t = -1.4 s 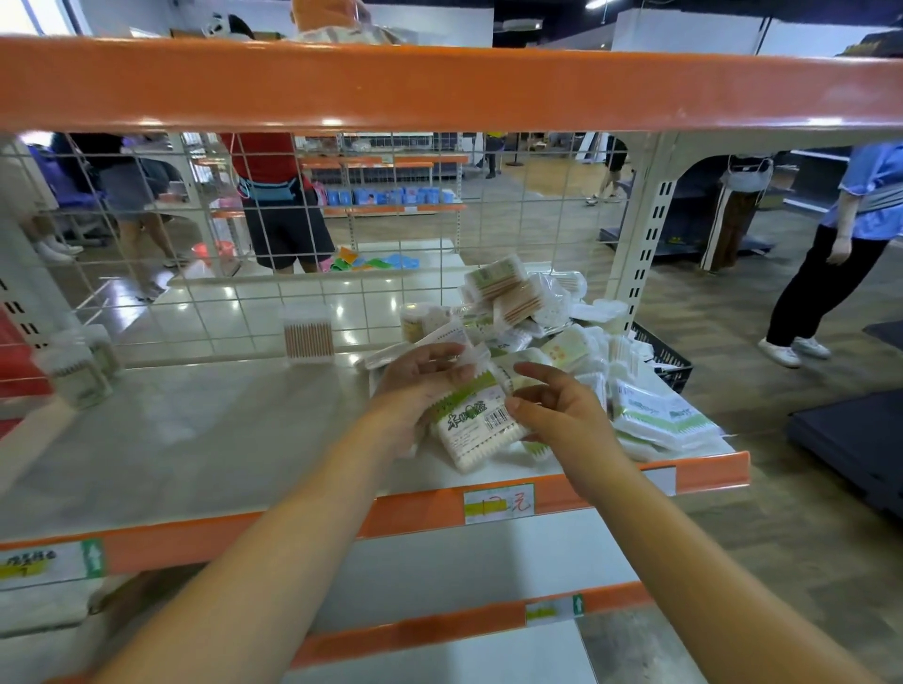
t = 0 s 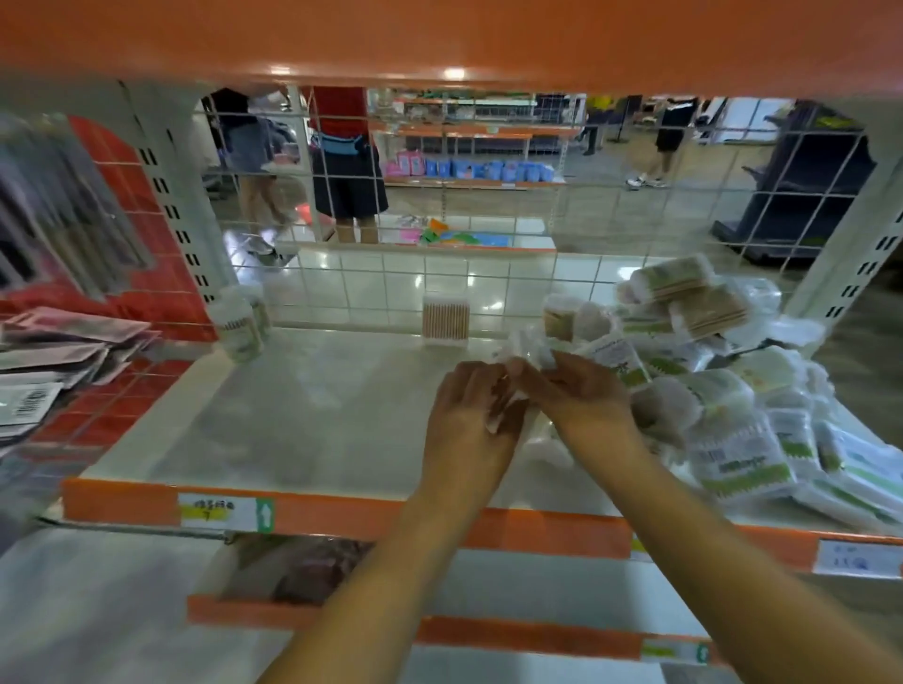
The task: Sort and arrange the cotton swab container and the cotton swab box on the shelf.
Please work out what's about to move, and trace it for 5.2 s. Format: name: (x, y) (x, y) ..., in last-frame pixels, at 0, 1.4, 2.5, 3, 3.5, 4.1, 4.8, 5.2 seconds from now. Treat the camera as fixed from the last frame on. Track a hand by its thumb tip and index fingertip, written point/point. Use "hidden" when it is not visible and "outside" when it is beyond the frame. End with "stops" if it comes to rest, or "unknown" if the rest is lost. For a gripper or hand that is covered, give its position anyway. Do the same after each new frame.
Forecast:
flat cotton swab pack with green label: (516, 375) (444, 326) stops
round clear cotton swab container: (666, 409) (666, 409) (666, 409) (670, 405) (673, 401) (683, 385) (679, 372) (672, 388)
left hand: (521, 396)/(510, 372) (406, 423)/(410, 419) (506, 379)/(511, 355) (618, 425)/(618, 392) (632, 434)/(631, 406) (622, 428)/(621, 404) (678, 427)/(641, 347) (696, 435)/(624, 334)
right hand: (506, 360)/(511, 374) (467, 305)/(462, 306) (537, 425)/(522, 380) (679, 451)/(657, 423) (673, 417)/(665, 350) (672, 407)/(669, 343) (662, 360)/(699, 320) (651, 358)/(703, 334)

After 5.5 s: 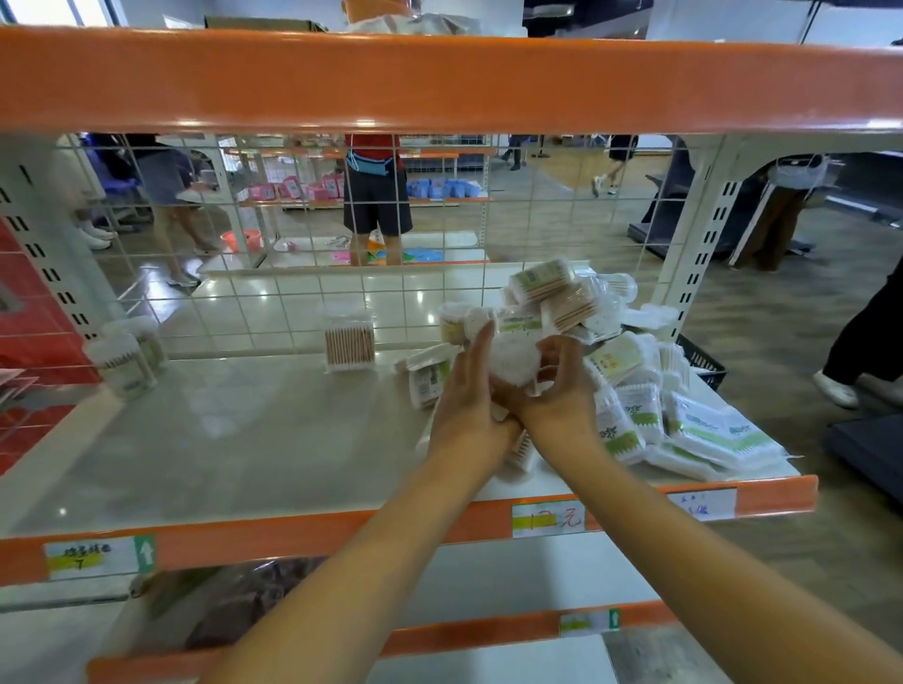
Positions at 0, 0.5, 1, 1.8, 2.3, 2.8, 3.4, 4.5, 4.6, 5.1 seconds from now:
round clear cotton swab container: (514, 367) (390, 376) (224, 410) (85, 391) (71, 385) (91, 384) stops
left hand: (515, 410)/(493, 325) (406, 391)/(385, 342) (235, 426)/(217, 381) (85, 412)/(100, 384) (82, 378)/(87, 377) (93, 390)/(86, 350) (207, 401)/(212, 382) (402, 425)/(413, 407) (403, 427)/(413, 411) (393, 439)/(402, 425)
right hand: (483, 379)/(532, 341) (425, 399)/(432, 359) (328, 427)/(303, 386) (237, 457)/(224, 452) (232, 454)/(230, 456) (230, 455)/(231, 455) (282, 415)/(280, 387) (412, 410)/(453, 361) (400, 408)/(458, 358) (404, 440)/(452, 392)

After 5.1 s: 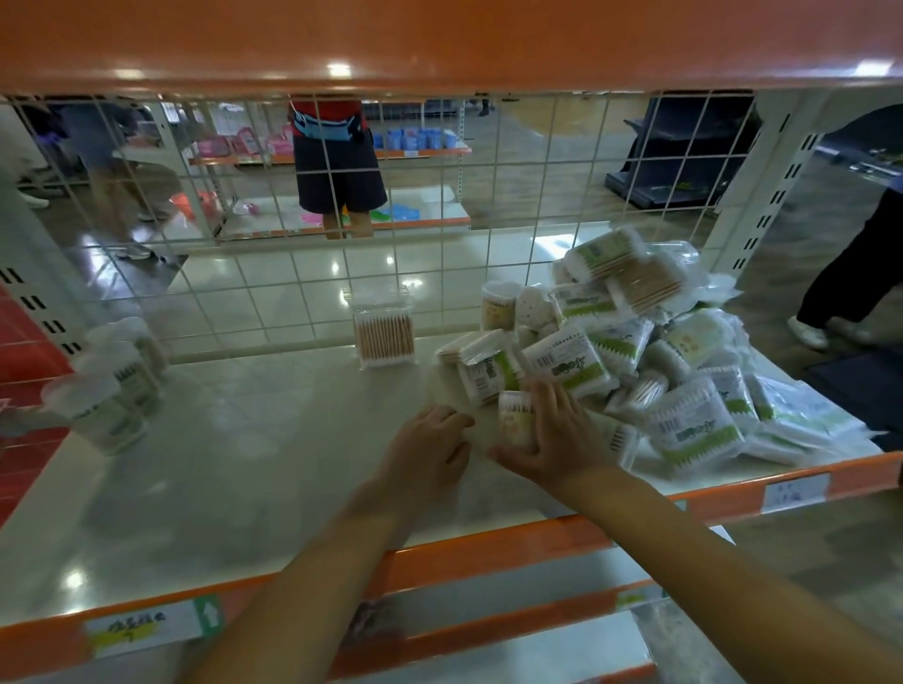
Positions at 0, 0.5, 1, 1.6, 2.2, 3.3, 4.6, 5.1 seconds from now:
round clear cotton swab container: (518, 420) (506, 419) (406, 417) (207, 428) (76, 469) (70, 445) stops
left hand: (463, 446)/(465, 427) (485, 412)/(477, 381) (428, 418)/(409, 359) (229, 435)/(203, 393) (97, 472)/(69, 436) (80, 448)/(57, 402) (490, 393)/(480, 357) (501, 414)/(498, 377)
right hand: (482, 450)/(521, 388) (471, 457)/(508, 388) (384, 445)/(391, 386) (327, 481)/(326, 436) (306, 501)/(292, 469) (303, 496)/(299, 464) (521, 377)/(511, 351) (525, 361)/(520, 332)

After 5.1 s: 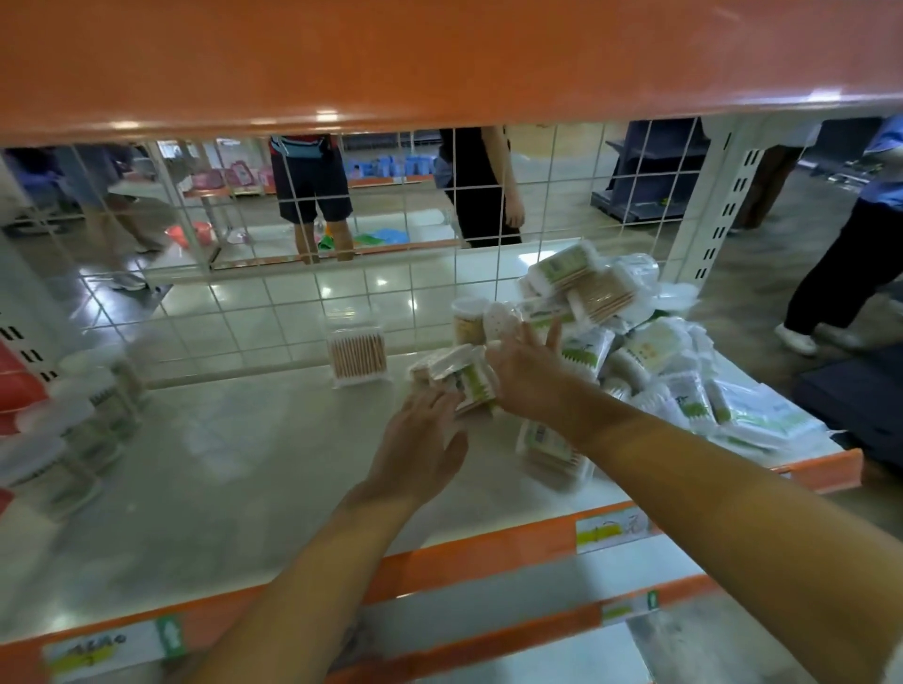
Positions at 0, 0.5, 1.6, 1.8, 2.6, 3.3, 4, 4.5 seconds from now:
flat cotton swab pack with green label: hidden (553, 360) (472, 395) (460, 394) (381, 381) (351, 365) stops
left hand: (464, 425)/(462, 389) (470, 428)/(471, 388) (445, 404)/(450, 386) (436, 401)/(438, 380) (400, 411)/(393, 389) (324, 443)/(331, 417) (320, 449)/(328, 421) (346, 422)/(344, 399)
right hand: (490, 373)/(486, 345) (518, 365)/(495, 342) (492, 408)/(517, 411) (491, 401)/(512, 389) (390, 395)/(395, 357) (366, 350)/(353, 343) (362, 331)/(356, 321) (374, 396)/(359, 370)

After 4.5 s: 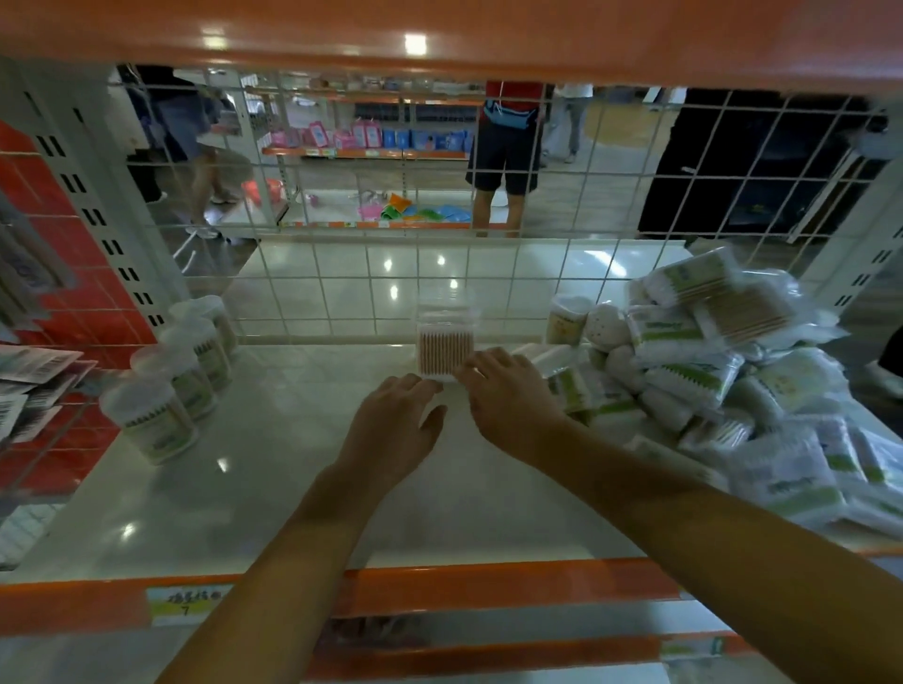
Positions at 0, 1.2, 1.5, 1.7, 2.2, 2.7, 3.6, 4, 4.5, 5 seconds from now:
round clear cotton swab container: (677, 465) (652, 463) (638, 442) (638, 426) (612, 417) (621, 424) (427, 411) (226, 476) (122, 469) (97, 469)
left hand: (438, 412)/(436, 387) (594, 465)/(597, 444) (598, 457)/(597, 425) (592, 467)/(590, 421) (609, 479)/(602, 418) (595, 437)/(545, 357) (454, 427)/(426, 376) (270, 481)/(241, 436) (158, 484)/(128, 433) (133, 479)/(116, 431)
right hand: (469, 389)/(454, 359) (635, 496)/(654, 463) (610, 459)/(632, 412) (603, 433)/(639, 391) (564, 422)/(626, 369) (616, 403)/(621, 403) (485, 469)/(504, 420) (397, 491)/(412, 429) (316, 493)/(335, 444) (293, 494)/(311, 451)

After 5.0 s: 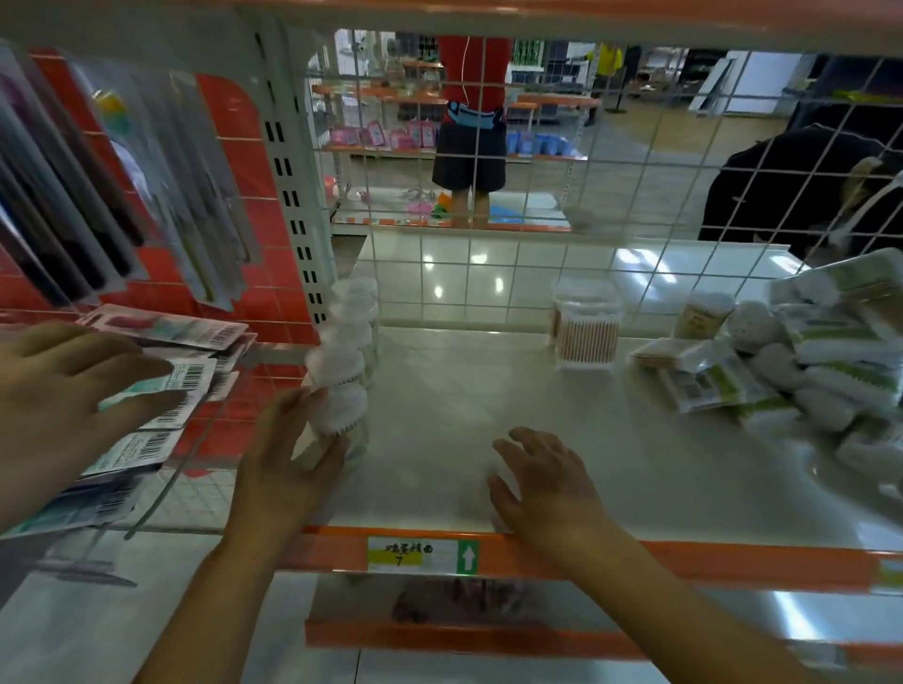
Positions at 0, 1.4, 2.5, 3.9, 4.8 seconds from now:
round clear cotton swab container: (337, 423) (330, 406) (361, 414) stops
flat cotton swab pack with green label: outside outside outside outside (807, 406)
left hand: (347, 438)/(325, 393) (357, 400)/(319, 356) (772, 469)/(767, 420) outside (812, 427)/(766, 397)
right hand: (484, 463)/(486, 426) (493, 466)/(493, 426) (781, 477)/(765, 461) outside (830, 433)/(834, 433)

